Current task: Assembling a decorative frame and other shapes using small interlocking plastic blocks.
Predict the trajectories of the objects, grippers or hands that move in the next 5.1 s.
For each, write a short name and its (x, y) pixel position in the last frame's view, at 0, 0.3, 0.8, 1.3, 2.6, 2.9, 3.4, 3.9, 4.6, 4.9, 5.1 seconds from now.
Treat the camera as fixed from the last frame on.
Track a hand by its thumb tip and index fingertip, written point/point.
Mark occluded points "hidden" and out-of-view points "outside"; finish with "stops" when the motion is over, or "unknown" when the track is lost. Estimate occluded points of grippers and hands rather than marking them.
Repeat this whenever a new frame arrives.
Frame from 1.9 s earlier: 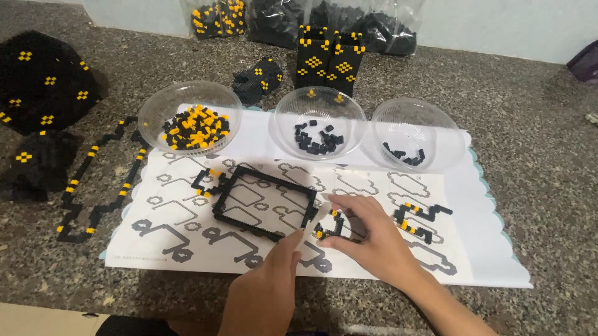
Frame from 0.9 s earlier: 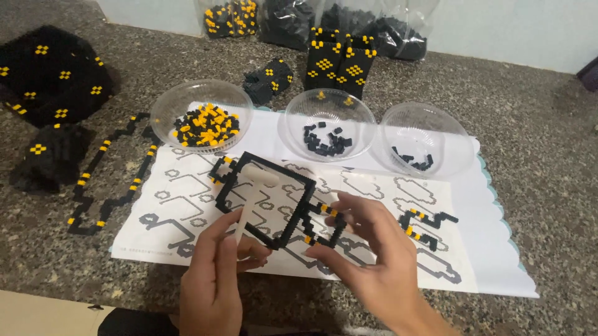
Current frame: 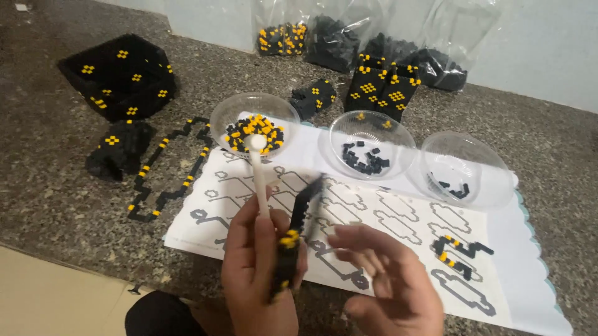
black rectangular block frame with yellow-accented handles: (299, 229) (369, 251) (384, 255) (331, 243) (320, 208) stops
small white plastic mallet: (259, 168) (302, 167) (316, 163) (285, 150) (357, 220) (357, 236) (361, 243) (372, 219) (371, 223) (365, 216) (366, 216)
left hand: (262, 221)/(270, 191) (286, 214)/(311, 191) (290, 233)/(312, 214) (269, 225)/(287, 182) (345, 257)/(345, 232) (343, 271)/(344, 245) (350, 278)/(349, 248) (351, 246)/(346, 234) (359, 252)/(347, 249) (352, 247)/(345, 233) (354, 248)/(350, 225)
right hand: (343, 306)/(356, 234) (393, 294)/(405, 264) (373, 308)/(382, 293) (499, 279)/(531, 258) (379, 246)/(382, 205) (383, 249)/(383, 211) stops

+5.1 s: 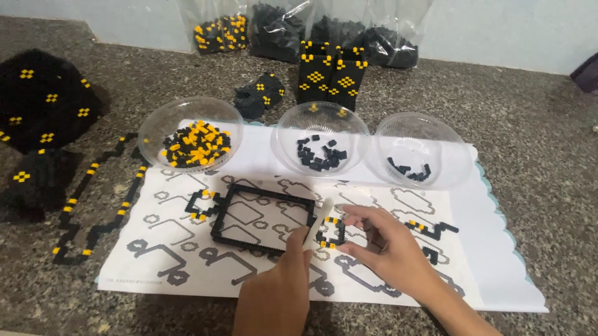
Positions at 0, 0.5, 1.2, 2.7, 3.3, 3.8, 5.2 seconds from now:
black rectangular block frame with yellow-accented handles: (264, 220) (263, 221) (263, 221) (263, 223) (264, 222) (264, 223) (296, 229)
small white plastic mallet: (320, 218) (317, 223) (317, 221) (317, 232) (317, 229) (301, 221) (244, 212)
left hand: (311, 256)/(304, 231) (295, 270)/(303, 233) (286, 275)/(304, 229) (286, 280)/(303, 241) (300, 285)/(305, 241) (283, 271)/(285, 228) (231, 260)/(233, 218)
right hand: (341, 247)/(341, 210) (340, 248)/(339, 211) (341, 248)/(340, 213) (341, 248)/(340, 214) (341, 248)/(340, 216) (344, 246)/(343, 214) (342, 264)/(329, 246)

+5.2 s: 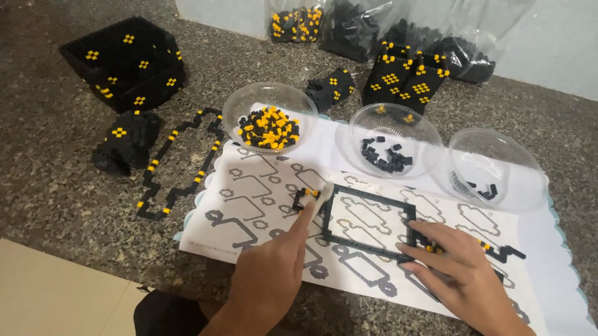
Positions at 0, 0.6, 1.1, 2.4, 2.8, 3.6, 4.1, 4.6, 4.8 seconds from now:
black rectangular block frame with yellow-accented handles: (370, 224) (371, 224) (369, 225) (388, 236) (392, 234) (381, 232) stops
small white plastic mallet: (321, 199) (322, 189) (293, 201) (272, 178) (264, 180) (261, 178) stops
left hand: (304, 242)/(310, 203) (306, 232)/(312, 192) (277, 244)/(278, 208) (254, 197)/(253, 176) (250, 204)/(255, 183) (240, 195)/(244, 184) (243, 198)/(248, 184) stops
right hand: (410, 267)/(398, 247) (412, 270)/(399, 248) (410, 270)/(398, 248) (441, 281)/(431, 255) (448, 255)/(439, 232) (302, 103)/(299, 103) (283, 129)/(276, 126) (282, 108)/(270, 92) (290, 112)/(272, 108)

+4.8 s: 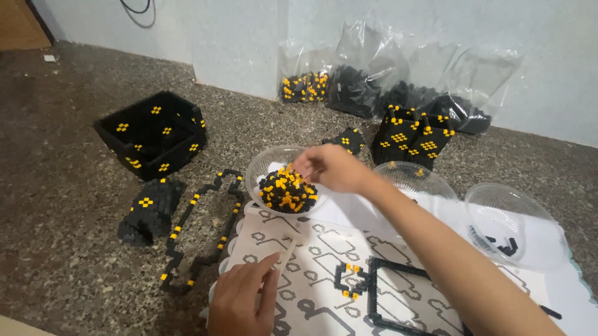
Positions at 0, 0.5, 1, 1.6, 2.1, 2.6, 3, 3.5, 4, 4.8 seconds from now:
left hand: (277, 272)/(278, 255) (276, 273)/(280, 256) (276, 273)/(280, 257) (277, 273)/(281, 257) (290, 265)/(294, 250) (361, 255)/(369, 243) (363, 261)/(377, 250) (352, 260)/(362, 258) (349, 266)/(362, 264) (353, 256)/(363, 251)
right hand: (313, 178)/(296, 174) (310, 181)/(296, 179) (295, 169)/(285, 168) (305, 180)/(289, 169) (323, 196)/(318, 175) (369, 258)/(366, 219) (369, 263)/(370, 230) (365, 274)/(361, 257) (367, 273)/(363, 256) (366, 275)/(365, 261)

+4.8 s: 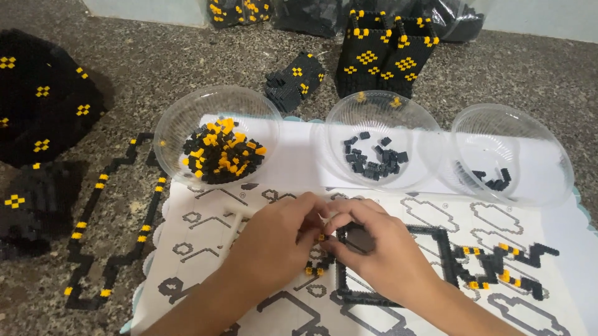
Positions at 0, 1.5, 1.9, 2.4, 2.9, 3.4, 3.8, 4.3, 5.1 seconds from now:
left hand: (311, 227)/(324, 218) (300, 243)/(322, 229) (298, 241)/(321, 226) (300, 242)/(318, 231) (303, 244)/(320, 231) (296, 243)/(316, 229) (302, 242)/(312, 234) (294, 239)/(320, 225) (311, 235)/(311, 228)
right hand: (330, 245)/(328, 229) (332, 243)/(326, 211) (334, 246)/(324, 211) (334, 244)/(325, 210) (336, 245)/(326, 211) (337, 247)/(324, 211) (336, 247)/(324, 211) (338, 246)/(325, 212) (330, 245)/(325, 220)

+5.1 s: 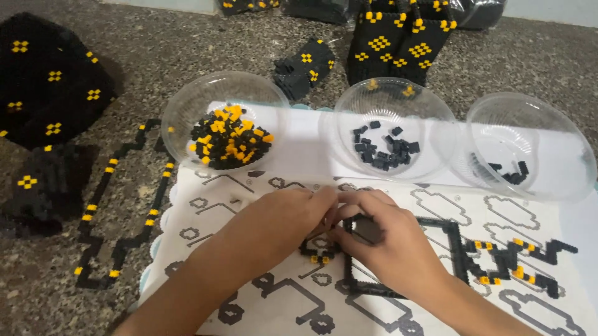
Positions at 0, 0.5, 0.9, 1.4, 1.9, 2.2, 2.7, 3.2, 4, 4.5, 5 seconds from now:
black rectangular block frame with yellow-accented handles: (404, 259) (402, 260) (400, 261) (400, 260) (401, 260) (402, 261) (405, 266) (440, 287) (461, 306) (461, 308) (461, 311)
left hand: (316, 224)/(317, 216) (310, 222)/(323, 210) (310, 221)/(316, 217) (305, 220)/(328, 213) (313, 220)/(323, 210) (316, 222)/(342, 203) (325, 231)/(339, 213) (348, 209)/(362, 207) (375, 243)/(381, 238) (375, 242)/(384, 217) (383, 245)/(393, 224)
right hand: (335, 234)/(331, 209) (336, 236)/(331, 217) (337, 236)/(330, 214) (338, 235)/(332, 214) (336, 235)/(329, 209) (341, 235)/(333, 206) (345, 237)/(337, 201) (365, 236)/(356, 207) (386, 257)/(363, 218) (386, 251)/(368, 214) (389, 248)/(371, 209)

